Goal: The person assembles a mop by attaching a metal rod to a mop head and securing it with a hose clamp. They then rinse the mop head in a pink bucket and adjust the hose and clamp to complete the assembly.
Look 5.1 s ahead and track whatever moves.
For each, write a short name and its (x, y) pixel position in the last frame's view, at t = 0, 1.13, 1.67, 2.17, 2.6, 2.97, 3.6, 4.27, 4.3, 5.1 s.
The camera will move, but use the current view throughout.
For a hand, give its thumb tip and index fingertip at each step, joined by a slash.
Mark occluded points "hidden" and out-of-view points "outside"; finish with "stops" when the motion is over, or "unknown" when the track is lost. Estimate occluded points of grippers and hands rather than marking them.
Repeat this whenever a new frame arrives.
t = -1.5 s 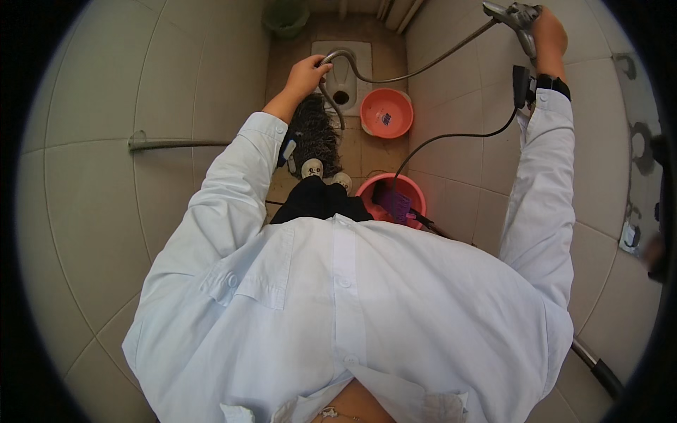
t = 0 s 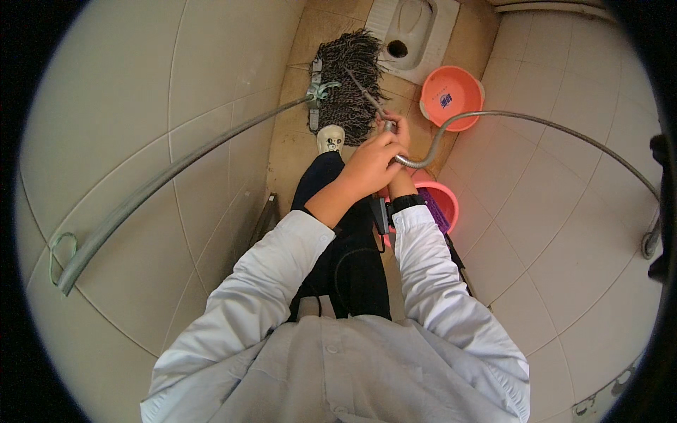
string mop with metal handle: (319, 95) (319, 95) (319, 95) (319, 95) (319, 95) (313, 201) (311, 324) outside outside outside
flexible metal shower hose: (508, 113) (508, 165) (536, 184) (571, 178) (545, 200) (531, 253) (522, 320) (423, 401) stops
left hand: (398, 164)/(402, 155) (412, 216)/(416, 208) (446, 225)/(447, 216) (446, 220)/(449, 195) (269, 206)/(251, 195) (234, 182)/(227, 172) (297, 326)/(287, 305) outside outside outside
right hand: (379, 121)/(384, 118) (396, 147)/(397, 151) (417, 178)/(414, 176) (416, 196)/(411, 184) (404, 223)/(400, 214) (397, 265)/(394, 257) (412, 324)/(404, 316) (430, 399)/(429, 396) stops

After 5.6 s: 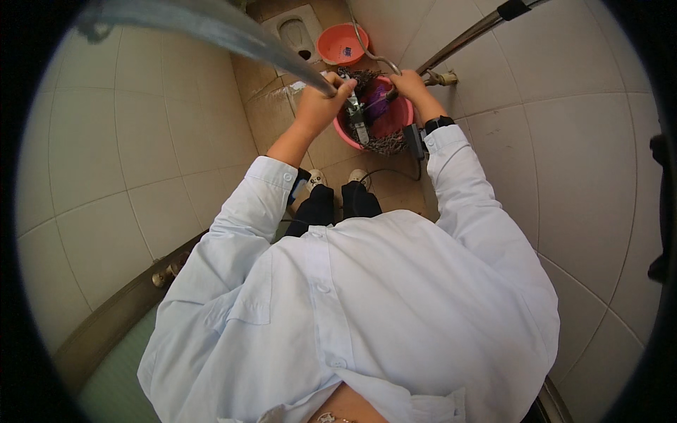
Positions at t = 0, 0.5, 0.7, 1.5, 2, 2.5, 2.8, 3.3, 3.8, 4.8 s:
string mop with metal handle: (353, 111) (357, 113) (355, 108) (369, 122) (370, 123) (353, 108) (354, 105) (362, 107) (368, 107) (370, 114)
flexible metal shower hose: (365, 51) (370, 58) (363, 55) (387, 47) (379, 44) (376, 39) (377, 26) (395, 52) (392, 34) (381, 30)
left hand: (355, 86)/(346, 91) (361, 128)/(357, 128) (356, 120)/(355, 122) (378, 157)/(376, 159) (355, 139)/(358, 146) (338, 54)/(339, 60) (358, 34)/(358, 41) (395, 60)/(388, 62) (404, 73)/(396, 79) (420, 106)/(411, 114)
right hand: (390, 77)/(395, 84) (396, 84)/(397, 87) (394, 86)/(393, 84) (411, 80)/(410, 84) (407, 77)/(408, 83) (399, 72)/(396, 73) (394, 69)/(397, 75) (404, 69)/(405, 74) (415, 65)/(414, 71) (407, 66)/(408, 71)

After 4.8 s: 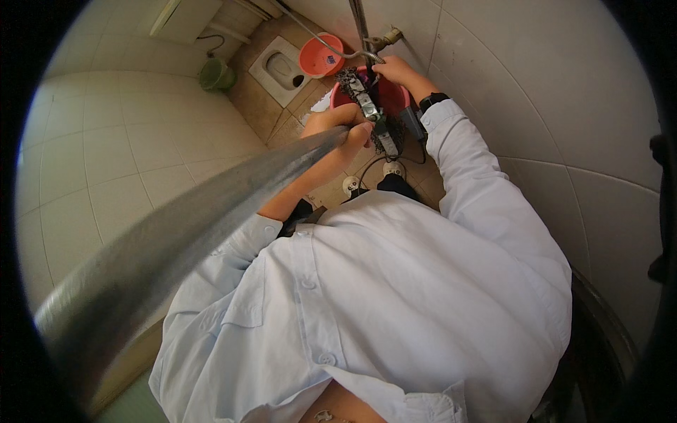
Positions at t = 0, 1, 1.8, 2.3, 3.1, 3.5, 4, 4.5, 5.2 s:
string mop with metal handle: (374, 119) (382, 127) (353, 99) (333, 72) (317, 80) (295, 73) (313, 81) (319, 62) (319, 62)
flexible metal shower hose: (330, 49) (333, 46) (326, 43) (281, 19) (258, 24) (236, 29) (244, 29) (235, 14) outside
left hand: (360, 126)/(358, 136) (359, 105)/(361, 119) (280, 53)/(286, 57) (265, 34)/(267, 39) (214, 70)/(219, 72) (210, 61)/(215, 63) (215, 88)/(223, 93) (249, 36)/(254, 22) (269, 47)/(276, 44)
right hand: (371, 69)/(376, 71) (377, 69)/(381, 73) (368, 69)/(374, 73) (329, 33)/(337, 38) (288, 36)/(295, 40) (265, 41)/(272, 44) (269, 47)/(277, 50) (273, 45)/(279, 48) (279, 51)/(286, 53)

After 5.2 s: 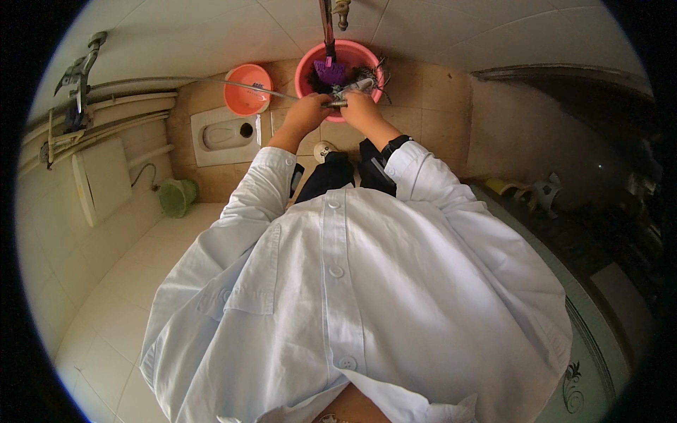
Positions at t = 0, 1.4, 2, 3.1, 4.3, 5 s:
flexible metal shower hose: (227, 81) (207, 91) (199, 115) (221, 86) (217, 106) (203, 118)
left hand: (331, 110)/(329, 102) (324, 105)/(319, 101) (312, 136)/(310, 131) (342, 119)/(333, 117) (343, 134)/(338, 131) (313, 129)/(308, 131)
right hand: (342, 106)/(346, 103) (336, 100)/(337, 94) (327, 128)/(327, 122) (347, 117)/(348, 112) (345, 136)/(335, 126) (336, 136)/(327, 119)

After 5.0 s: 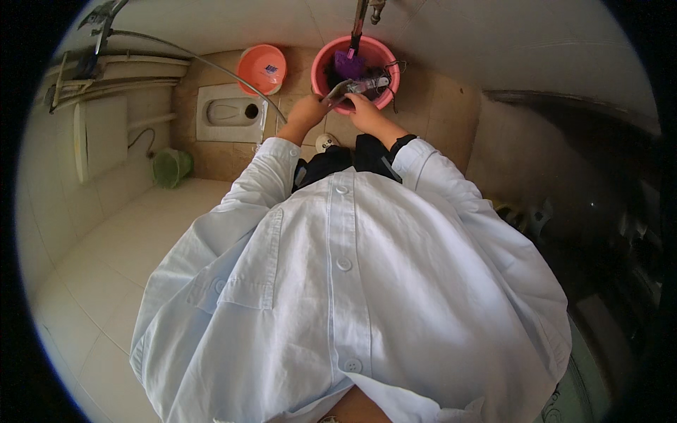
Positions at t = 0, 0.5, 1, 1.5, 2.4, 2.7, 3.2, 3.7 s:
flexible metal shower hose: (222, 70) (216, 61) (214, 61) (198, 52) (174, 101) (174, 94) (172, 93) (175, 81)
left hand: (330, 99)/(323, 102) (305, 97)/(297, 102) (314, 99)/(305, 102) (299, 93)/(290, 99) (253, 133)/(253, 125) (256, 133)/(256, 124) (272, 134)/(270, 119) (273, 131)/(270, 121)
right hand: (351, 111)/(345, 94) (341, 109)/(336, 98) (339, 114)/(332, 105) (303, 100)/(293, 84) (264, 132)/(259, 120) (267, 129)/(262, 116) (282, 125)/(277, 114) (282, 122)/(279, 114)

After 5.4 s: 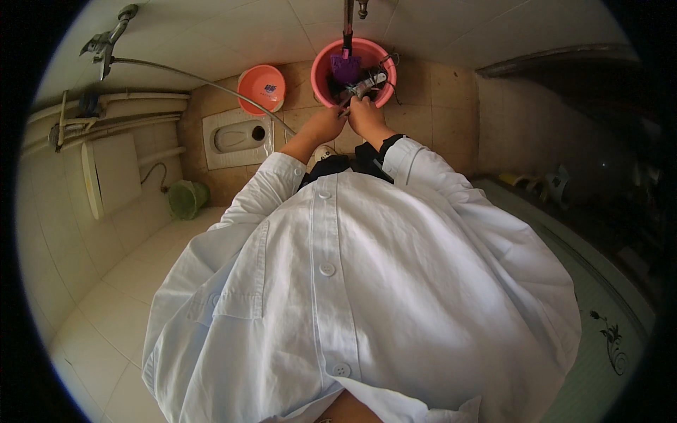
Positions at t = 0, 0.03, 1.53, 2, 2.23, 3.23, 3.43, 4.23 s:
flexible metal shower hose: (220, 87) (220, 87) (216, 94) (196, 106) (195, 107) (214, 89) (220, 95) (217, 89)
left hand: (345, 116)/(344, 110) (345, 116)/(343, 110) (333, 122)/(326, 119) (305, 132)/(302, 127) (303, 133)/(300, 129) (336, 121)/(333, 117) (342, 126)/(336, 121) (347, 116)/(342, 112)
right hand: (353, 112)/(355, 106) (353, 112)/(355, 106) (337, 120)/(338, 110) (311, 128)/(307, 116) (309, 128)/(303, 117) (338, 118)/(331, 104) (345, 124)/(340, 107) (353, 111)/(356, 104)

